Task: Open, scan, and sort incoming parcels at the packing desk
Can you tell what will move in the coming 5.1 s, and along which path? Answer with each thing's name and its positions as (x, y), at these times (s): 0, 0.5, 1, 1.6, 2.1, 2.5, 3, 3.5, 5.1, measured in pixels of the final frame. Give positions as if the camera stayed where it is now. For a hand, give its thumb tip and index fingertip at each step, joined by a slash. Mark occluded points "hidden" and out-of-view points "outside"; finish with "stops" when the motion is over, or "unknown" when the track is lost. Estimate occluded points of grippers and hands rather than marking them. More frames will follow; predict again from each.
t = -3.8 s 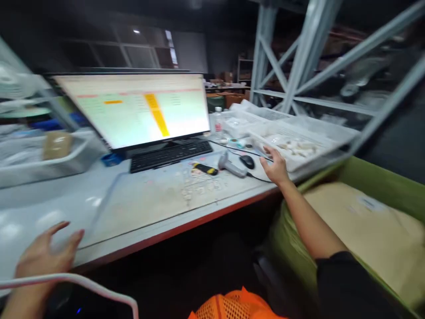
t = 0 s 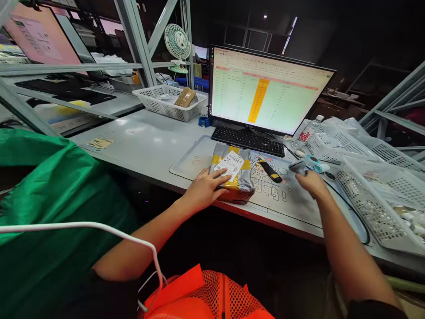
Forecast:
gray handheld barcode scanner: (302, 168) (275, 141) (287, 165) (294, 186) stops
gray plastic mailer with yellow tape: (232, 173) (231, 172) (226, 169) (201, 153) (200, 154) (204, 156) (209, 159) (218, 152) (225, 164)
black and yellow utility knife: (270, 171) (270, 171) (270, 171) (270, 171) (270, 171) (267, 171) (258, 166) (241, 143) hidden
left hand: (225, 189)/(230, 176) (253, 199)/(254, 177) (223, 186)/(225, 168) (176, 163)/(169, 145) (194, 168)/(170, 145) unknown
right hand: (295, 174)/(299, 177) (276, 144)/(290, 151) (285, 172)/(284, 169) (288, 153)/(291, 150) (263, 151)/(266, 148) (259, 160)/(266, 154) (251, 155)/(247, 154) (235, 143)/(235, 141) (261, 164)/(263, 158)

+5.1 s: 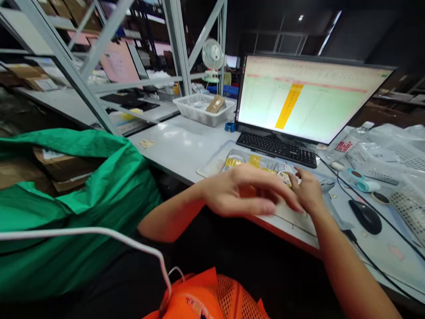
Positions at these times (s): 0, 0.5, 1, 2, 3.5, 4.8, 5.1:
gray plastic mailer with yellow tape: (252, 173) (249, 188) (248, 185) (248, 180) (248, 185) stops
black and yellow utility knife: hidden (314, 210) (314, 210) (314, 210) hidden (295, 192) (294, 179)
left hand: (269, 200)/(275, 197) (250, 174)/(251, 173) (250, 170)/(251, 165) (243, 160)/(245, 162) unknown
right hand: (289, 175)/(292, 168) (250, 158)/(247, 157) (252, 156)/(252, 162) (253, 155)/(254, 161) (248, 158)/(255, 163) (288, 188)/(291, 181) (297, 184)/(291, 175)

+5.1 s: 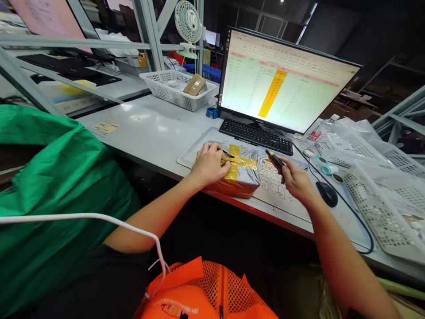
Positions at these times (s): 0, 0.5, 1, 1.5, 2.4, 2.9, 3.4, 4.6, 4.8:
gray plastic mailer with yellow tape: (234, 170) (237, 172) (238, 171) (244, 173) (233, 182) (235, 184) (239, 233) (204, 278) (213, 281)
black and yellow utility knife: (276, 164) (251, 171) (276, 167) hidden hidden hidden hidden (280, 187) (280, 187)
brown cardboard box with white labels: hidden hidden hidden hidden (234, 176) (235, 172) (229, 193) (206, 243) (202, 251)
left hand: (228, 161)/(224, 160) (228, 162)/(226, 165) (236, 163)/(232, 162) (239, 170)/(234, 178) (215, 210)/(215, 216) (211, 202)/(215, 194) (194, 221)/(198, 209) (192, 250)/(195, 247) (201, 268)/(205, 263)
right hand: (279, 168)/(272, 160) (261, 172)/(246, 169) (279, 174)/(277, 164) (231, 151)/(232, 145) (228, 153)/(233, 154) (228, 149)/(234, 152) (240, 184)/(241, 187) (206, 250)/(218, 243) (215, 252)/(222, 248)

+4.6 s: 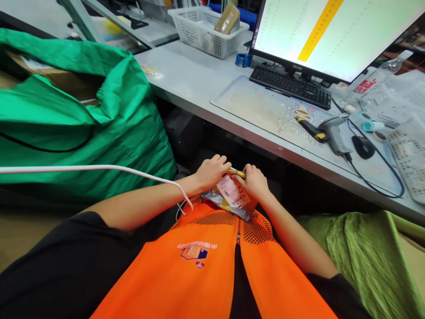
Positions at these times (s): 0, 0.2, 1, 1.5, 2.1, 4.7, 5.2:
gray plastic mailer with yellow tape: (232, 192) (238, 197) (255, 199) (252, 215) (257, 203) hidden hidden
brown cardboard box with white labels: (234, 169) (230, 176) (242, 188) (233, 199) (239, 190) hidden (270, 100)
left hand: (224, 170)/(225, 171) (230, 184)/(232, 184) (232, 210)/(247, 176) (212, 217)/(237, 186) (227, 206)/(236, 176) unknown
right hand: (233, 175)/(243, 174) (241, 180)/(246, 178) (267, 186)/(269, 203) (267, 209)/(269, 231) (269, 196)/(261, 219) unknown

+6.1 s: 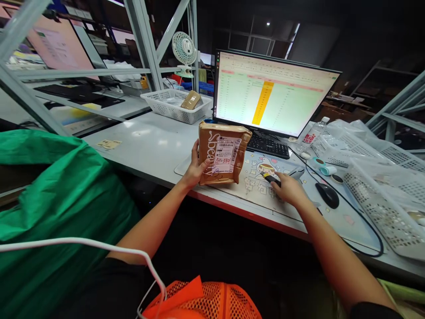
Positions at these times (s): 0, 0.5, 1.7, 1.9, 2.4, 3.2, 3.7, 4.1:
gray handheld barcode scanner: (297, 178) (294, 177) (309, 177) stops
black and yellow utility knife: (271, 179) (271, 179) (276, 178) (275, 178) (282, 176) (269, 167) (256, 153) (260, 160)
brown cardboard box with white labels: (222, 154) (228, 158) (229, 162) (226, 159) (220, 161) (215, 163) (219, 163) (222, 164)
left hand: (211, 159)/(202, 141) (224, 168)/(206, 148) (221, 170)/(243, 156) (217, 171)/(240, 152) unknown
right hand: (272, 182)/(274, 174) (293, 184)/(301, 178) (276, 184)/(276, 175) (278, 172)/(274, 163) (275, 174)/(271, 168) (261, 164)/(261, 161) (248, 149)/(244, 150) (251, 158)/(248, 156)

